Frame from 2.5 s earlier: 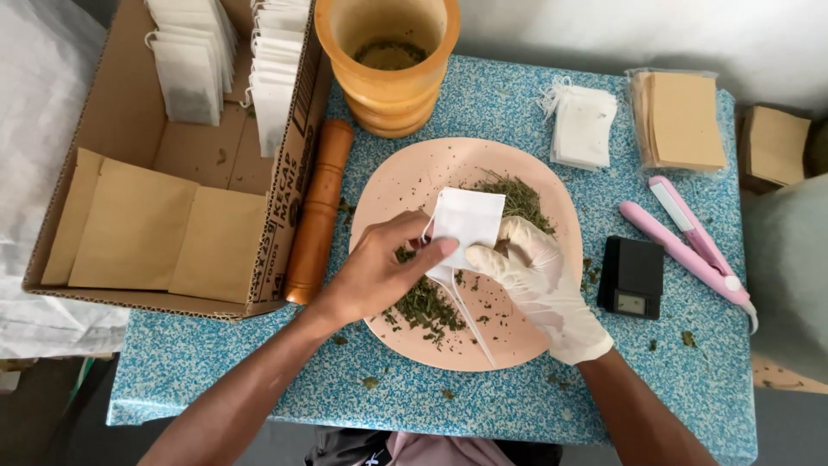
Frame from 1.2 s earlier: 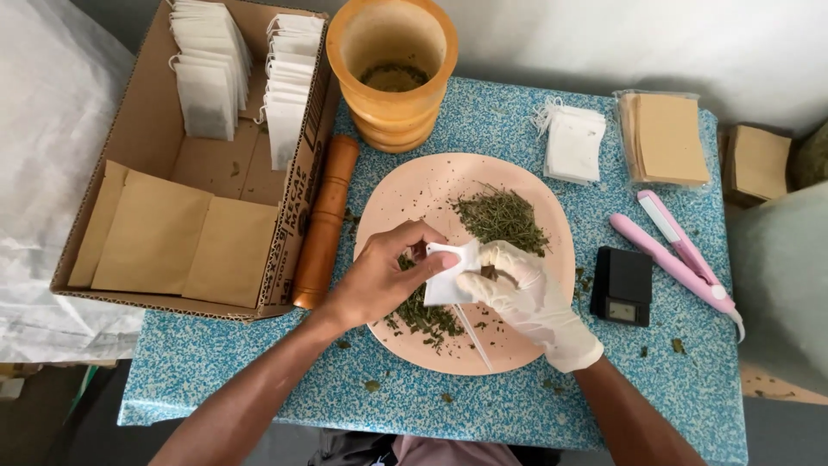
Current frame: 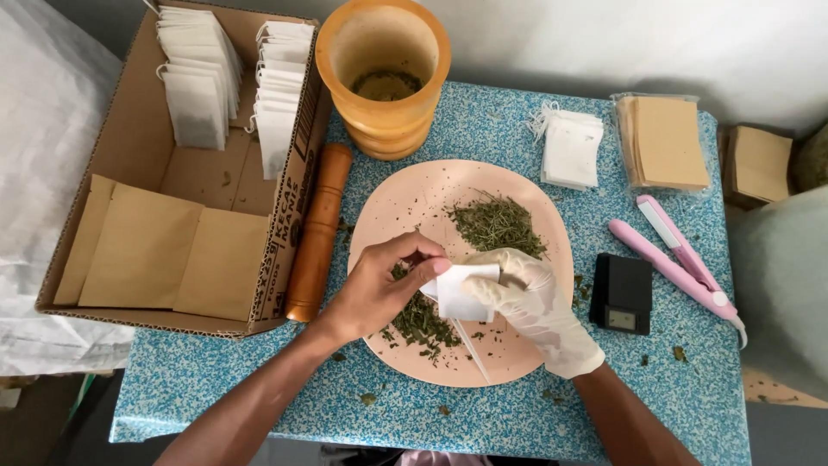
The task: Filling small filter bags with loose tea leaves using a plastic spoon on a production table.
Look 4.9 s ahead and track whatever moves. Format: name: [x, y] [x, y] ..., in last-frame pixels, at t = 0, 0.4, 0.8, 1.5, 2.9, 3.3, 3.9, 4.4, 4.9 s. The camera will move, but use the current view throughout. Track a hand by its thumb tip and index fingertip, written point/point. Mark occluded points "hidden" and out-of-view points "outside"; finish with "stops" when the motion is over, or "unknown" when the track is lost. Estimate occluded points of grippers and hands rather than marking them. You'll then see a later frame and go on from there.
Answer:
white drawstring filter bag: [467, 293] [478, 289] [487, 279] [486, 275] [467, 279] [453, 283] [456, 271] [460, 268] [452, 270]
left hand: [444, 262]/[450, 264] [443, 265]/[456, 257] [445, 272]/[461, 262] [422, 272]/[417, 279] [450, 276]/[455, 269] [447, 279]/[449, 275] [440, 265]/[450, 262] [436, 259]/[440, 257] [456, 287]/[458, 245]
right hand: [458, 257]/[472, 258] [468, 249]/[478, 244] [477, 251]/[485, 241] [482, 250]/[486, 239] [478, 247]/[487, 233] [470, 253]/[479, 240] [468, 268]/[478, 252] [483, 265]/[484, 253] [475, 273]/[477, 265]

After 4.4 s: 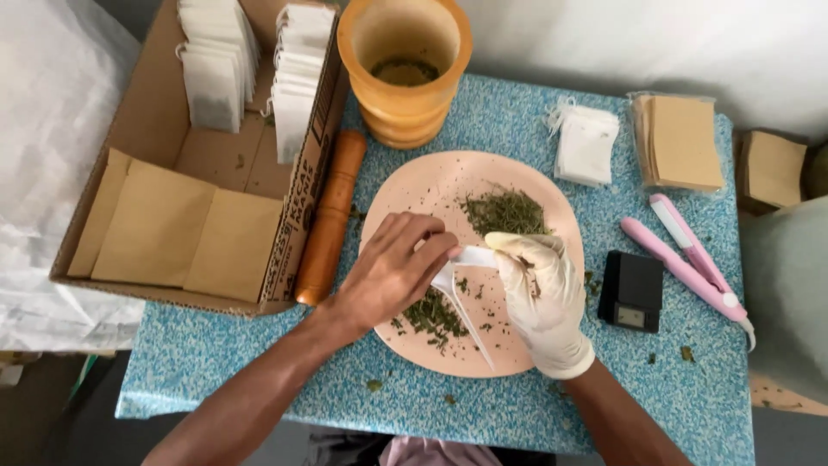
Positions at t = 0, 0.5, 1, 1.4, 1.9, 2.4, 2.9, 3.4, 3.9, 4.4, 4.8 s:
white drawstring filter bag: [475, 258] [465, 259] [467, 264] [475, 259] [466, 237] [478, 220] [473, 227] [462, 222] [464, 217] [479, 223] [482, 222]
left hand: [450, 248]/[455, 246] [469, 276]/[474, 233] [461, 267]/[466, 253] [451, 257]/[467, 253] [438, 227]/[439, 221] [448, 233]/[451, 228] [458, 251]/[458, 241] [454, 243]/[458, 240] [455, 247]/[443, 249] [457, 250]/[452, 251] [459, 249]/[454, 251]
right hand: [498, 255]/[500, 242] [488, 263]/[491, 256] [475, 275]/[484, 257] [486, 258]/[487, 239] [458, 267]/[469, 238] [446, 257]/[461, 243] [454, 254]/[472, 234] [459, 253]/[476, 238] [465, 254]/[477, 242] [460, 244]/[477, 230] [462, 247]/[480, 234]

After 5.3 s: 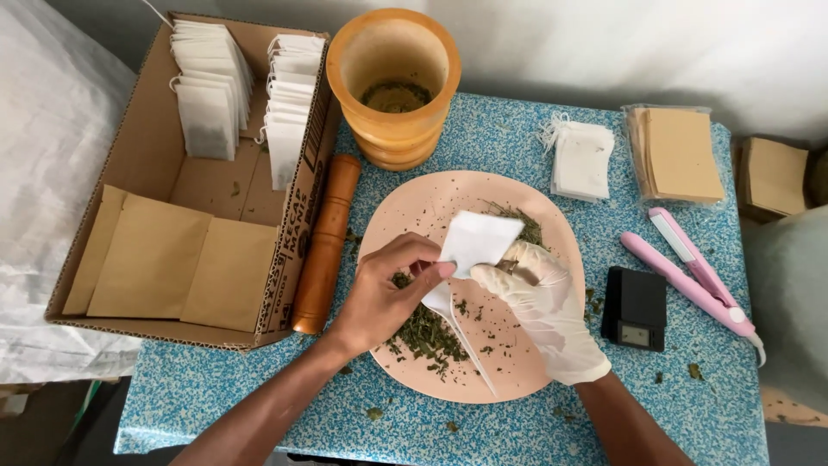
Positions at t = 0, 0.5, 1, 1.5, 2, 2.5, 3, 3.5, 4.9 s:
white drawstring filter bag: [479, 242] [477, 244] [468, 245] [460, 254] [469, 270] [410, 250] [221, 135] [194, 133] [203, 123]
left hand: [447, 268]/[450, 271] [446, 266]/[445, 269] [455, 270]/[419, 219] [436, 255]/[441, 247] [449, 259]/[449, 256] [374, 247]/[392, 238] [182, 134]/[164, 116] [200, 141]/[154, 39] [190, 135]/[166, 62]
right hand: [458, 266]/[476, 257] [458, 263]/[476, 260] [451, 273]/[473, 264] [455, 264]/[476, 251] [471, 248]/[474, 231] [442, 228]/[430, 223] [233, 102]/[215, 95] [218, 113]/[208, 96] [236, 171]/[251, 172]

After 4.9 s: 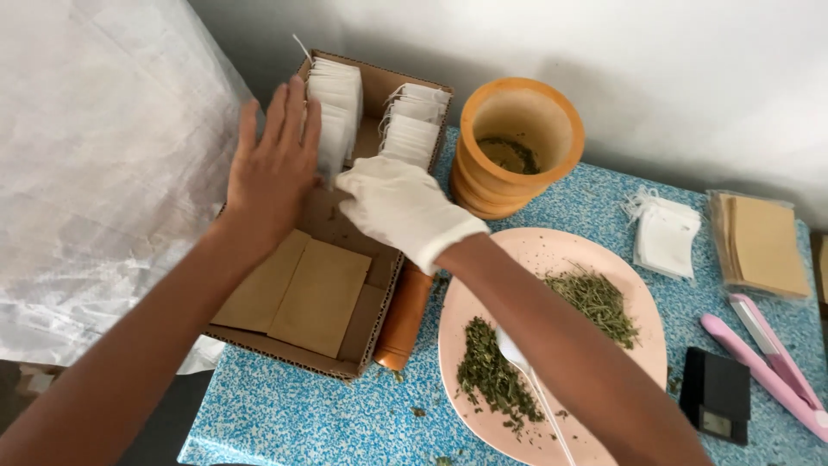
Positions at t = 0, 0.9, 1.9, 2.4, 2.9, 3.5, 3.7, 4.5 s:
white drawstring filter bag: [666, 237] [666, 237] [661, 233] [756, 236] [606, 302] [579, 315] [584, 339] [584, 340]
left hand: [305, 160]/[311, 96] [568, 320]/[585, 311] [644, 237]/[640, 231] [653, 246]/[664, 219] [582, 292]/[578, 294] [556, 316]/[544, 286] [554, 320]/[552, 278] [563, 336]/[563, 327]
right hand: [349, 200]/[357, 202] [613, 315]/[623, 299] [661, 233]/[670, 231] [782, 243]/[776, 240] [604, 331]/[609, 286] [557, 362]/[581, 318] [585, 349]/[579, 329] [600, 353]/[621, 341]

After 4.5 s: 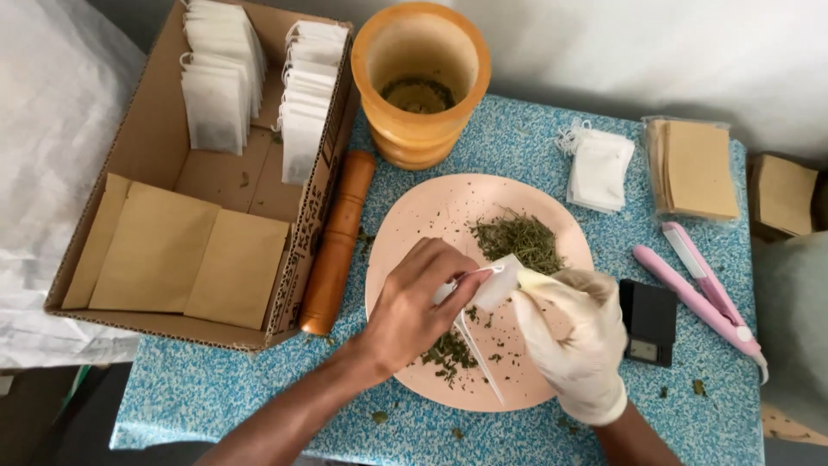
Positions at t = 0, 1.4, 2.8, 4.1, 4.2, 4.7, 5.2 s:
left hand: [479, 281]/[476, 272] [479, 286]/[478, 257] [483, 289]/[494, 285] [479, 286]/[478, 261] [481, 287]/[484, 269] [474, 280]/[484, 278] [484, 294]/[496, 289]
right hand: [517, 294]/[532, 280] [497, 295]/[493, 278] [500, 289]/[515, 275] [497, 305]/[497, 282] [493, 304]/[491, 281] [459, 285]/[464, 257] [471, 295]/[483, 266]

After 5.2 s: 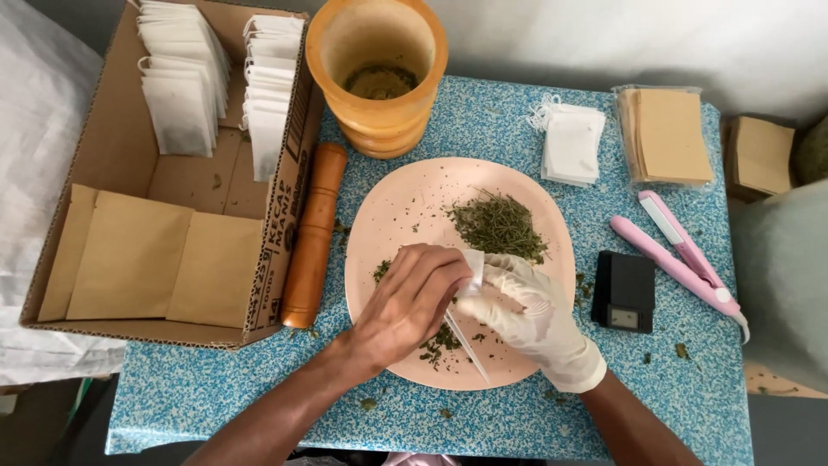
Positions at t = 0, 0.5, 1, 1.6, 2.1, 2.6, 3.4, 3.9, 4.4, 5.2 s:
white drawstring filter bag: [470, 272] [465, 269] [436, 250] [400, 248] [405, 252] [409, 253] [412, 254] [414, 262] [425, 272] [427, 274]
white plastic spoon: [459, 334] [459, 334] [459, 334] [466, 295] [479, 286] [505, 257] [483, 269] [541, 245] [523, 241] [464, 262]
left hand: [457, 279]/[469, 273] [477, 304]/[469, 240] [454, 276]/[446, 220] [424, 268]/[418, 217] [424, 273]/[419, 225] [427, 276]/[416, 219] [431, 280]/[422, 220] [436, 295]/[426, 228] [446, 304]/[441, 237] [450, 297]/[443, 233]
right hand: [448, 281]/[458, 251] [459, 294]/[469, 270] [480, 267]/[488, 258] [467, 298]/[459, 288] [460, 314]/[450, 280] [499, 264]/[495, 254] [506, 254]/[487, 248] [577, 221]/[548, 228] [545, 212]/[520, 223] [472, 262]/[453, 259]

